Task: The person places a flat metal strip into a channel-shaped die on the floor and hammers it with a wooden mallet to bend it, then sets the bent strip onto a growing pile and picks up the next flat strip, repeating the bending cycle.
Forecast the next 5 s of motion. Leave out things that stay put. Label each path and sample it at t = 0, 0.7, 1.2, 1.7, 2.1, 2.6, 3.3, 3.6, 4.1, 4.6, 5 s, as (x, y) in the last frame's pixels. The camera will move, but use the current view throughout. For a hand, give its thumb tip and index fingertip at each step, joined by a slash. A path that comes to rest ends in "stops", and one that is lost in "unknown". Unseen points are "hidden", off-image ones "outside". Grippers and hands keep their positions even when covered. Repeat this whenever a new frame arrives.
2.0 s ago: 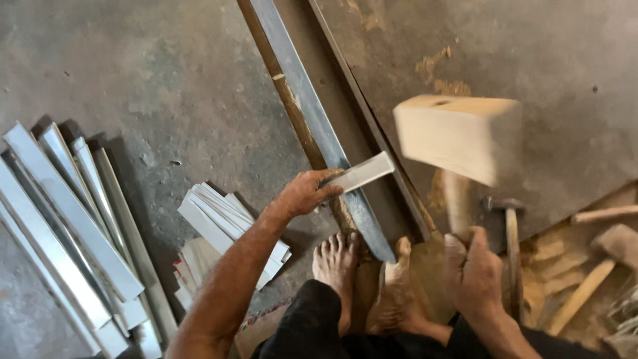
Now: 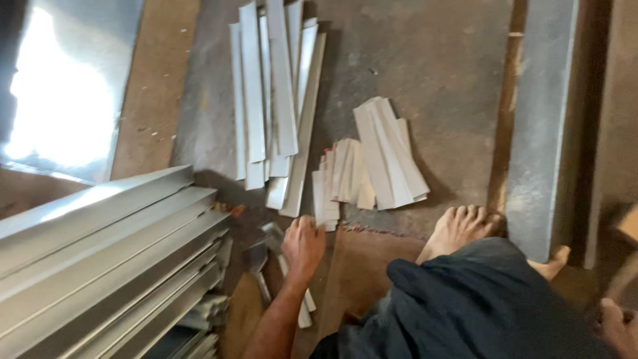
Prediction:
large wooden mallet: (628, 227) (628, 227) (628, 227) (628, 227) (628, 227) (628, 227) (628, 227) outside outside outside outside
short folded metal strip: (292, 271) (290, 240) (290, 240) (290, 240) (290, 240) (290, 240) hidden hidden hidden hidden hidden
pale metal strip: (391, 155) (383, 164) (381, 160) (587, 152) (632, 148) (543, 122) (527, 128) (550, 101) (548, 104) (552, 103) (549, 117)
left hand: (324, 226)/(312, 223) (384, 140)/(358, 133) (365, 123)/(366, 122) (622, 148)/(617, 142) outside (538, 118)/(525, 141) (527, 118)/(515, 133) (547, 96)/(537, 113) (547, 98)/(535, 114) (550, 96)/(543, 110) (547, 115)/(537, 126)
right hand: (615, 304)/(622, 320) (619, 334)/(632, 353) (629, 316)/(633, 325) (516, 211)/(557, 187) (559, 196)/(569, 183) (539, 218)/(558, 191) (589, 301)/(619, 309) (615, 307)/(606, 322) (634, 302)/(622, 298) (629, 273)/(612, 280) (613, 270)/(610, 276)

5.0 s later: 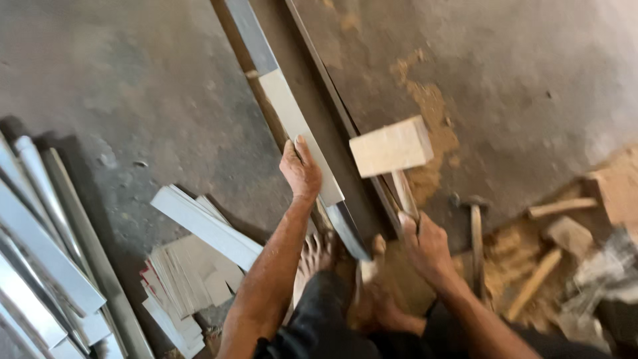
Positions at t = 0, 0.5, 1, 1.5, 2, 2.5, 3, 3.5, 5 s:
large wooden mallet: (396, 164) (383, 182) (368, 149) (364, 147) (364, 165) (386, 127) (422, 83) (350, 122) (539, 170)
pale metal strip: (302, 138) (326, 190) (322, 170) (315, 167) (326, 187) (332, 192) stops
left hand: (300, 135)/(304, 142) (323, 185)/(326, 194) (321, 172)/(330, 179) (310, 150)/(317, 152) (322, 165)/(327, 170) (294, 123)/(308, 140) stops
right hand: (408, 222)/(411, 223) (395, 228)/(403, 231) (370, 235)/(386, 226) (360, 237)/(376, 223) (364, 242)/(374, 227) (387, 187)/(388, 206) (404, 162)/(407, 164) (386, 172)/(388, 170) (426, 228)/(437, 221)

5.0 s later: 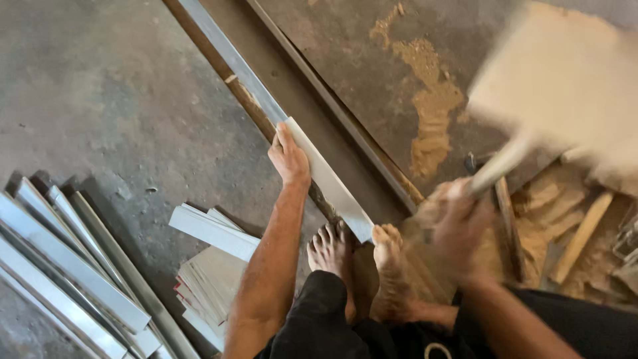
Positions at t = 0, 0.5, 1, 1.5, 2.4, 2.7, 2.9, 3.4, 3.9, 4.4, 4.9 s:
large wooden mallet: (548, 105) (385, 88) (386, 57) (426, 37) (385, 146) (382, 157) (534, 38) (502, 98) (411, 153) (452, 149) (452, 149)
pale metal strip: (328, 182) (329, 182) (328, 181) (328, 181) (328, 181) (325, 176) (303, 148) (297, 143) (296, 140) (293, 165) (333, 140)
left hand: (277, 116)/(296, 128) (277, 117)/(292, 119) (278, 116)/(293, 122) (280, 116)/(292, 121) (306, 149)/(308, 158) (317, 166)/(329, 175) (296, 140)/(308, 149) (288, 130)/(299, 137) (296, 131)/(302, 143) (339, 186)/(336, 181) (326, 175)/(321, 162)
right hand: (437, 194)/(447, 184) (393, 160)/(395, 166) (370, 131)/(386, 136) (408, 137)/(407, 149) (411, 209)/(420, 208) (410, 203)/(418, 203) (455, 175)/(444, 183) (435, 186)/(425, 187) (433, 208)/(443, 210) (392, 192)/(377, 180) (350, 167)/(337, 161)

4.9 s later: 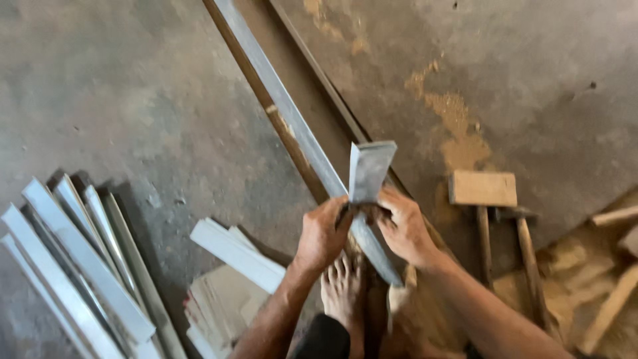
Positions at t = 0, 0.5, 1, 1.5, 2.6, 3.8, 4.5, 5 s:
large wooden mallet: (482, 201) (482, 202) (471, 201) (439, 215) (404, 192) (521, 127) (444, 126) (397, 166)
pale metal strip: (367, 179) (314, 182) (318, 156) (316, 157) (350, 199) (357, 216) (352, 216) (352, 214)
left hand: (356, 212)/(353, 199) (324, 202)/(321, 205) (333, 182)/(334, 181) (332, 185)/(333, 184) (364, 228)/(364, 227) (326, 167)/(331, 168) (322, 172)/(322, 173) (325, 170)/(328, 172)
right hand: (380, 206)/(368, 200) (463, 231)/(479, 225) (475, 254)/(478, 267) (431, 254)/(445, 249) (426, 240)/(442, 244) (425, 196)/(422, 199) (420, 205)/(424, 203) (431, 252)/(439, 246)

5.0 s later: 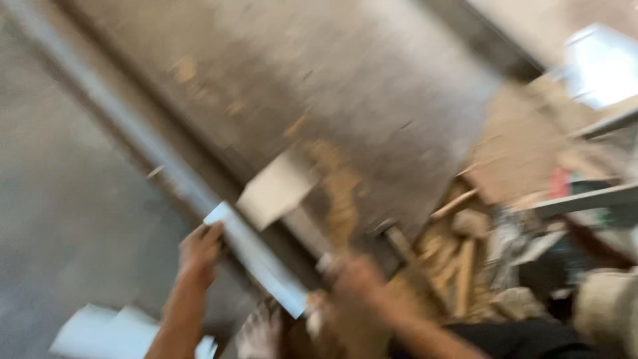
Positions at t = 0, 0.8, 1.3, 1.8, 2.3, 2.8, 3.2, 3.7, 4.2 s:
large wooden mallet: (284, 201) (394, 185) (260, 193) (294, 211) (427, 212) (334, 238) (368, 207) (364, 199) (349, 180)
pale metal strip: (257, 259) (256, 262) (259, 264) (255, 264) (228, 240) (225, 242) (226, 245) (232, 252) (239, 256)
left hand: (221, 222)/(225, 224) (221, 222)/(226, 223) (221, 221)/(225, 223) (228, 229)/(240, 239) (200, 207)/(211, 222) (202, 210)/(208, 221) (202, 212)/(209, 228) (208, 220)/(215, 237) (214, 225)/(221, 245)
right hand: (332, 271)/(338, 265) (354, 273)/(360, 278) (304, 245)/(310, 246) (323, 262)/(332, 261) (377, 275)/(369, 288) (371, 284)/(369, 298) (372, 280)/(364, 291) (369, 264)/(357, 271) (345, 240)/(339, 260)

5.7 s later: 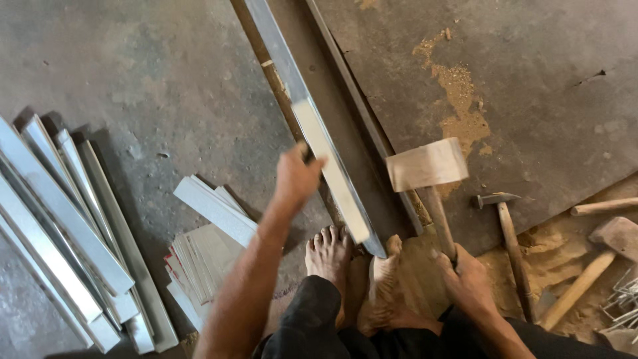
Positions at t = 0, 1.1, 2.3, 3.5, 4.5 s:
large wooden mallet: (430, 181) (494, 211) (418, 58) outside (402, 189)
pale metal strip: (331, 172) (351, 177) (351, 181) (309, 178) (330, 187)
left hand: (325, 156)/(317, 153) (342, 161)/(336, 157) (329, 133)/(312, 131) (325, 148)/(330, 156) (334, 188)/(335, 177)
right hand: (437, 251)/(443, 253) (473, 297)/(471, 294) (424, 185)/(420, 190) (479, 204)/(484, 198) (437, 256)/(442, 253)

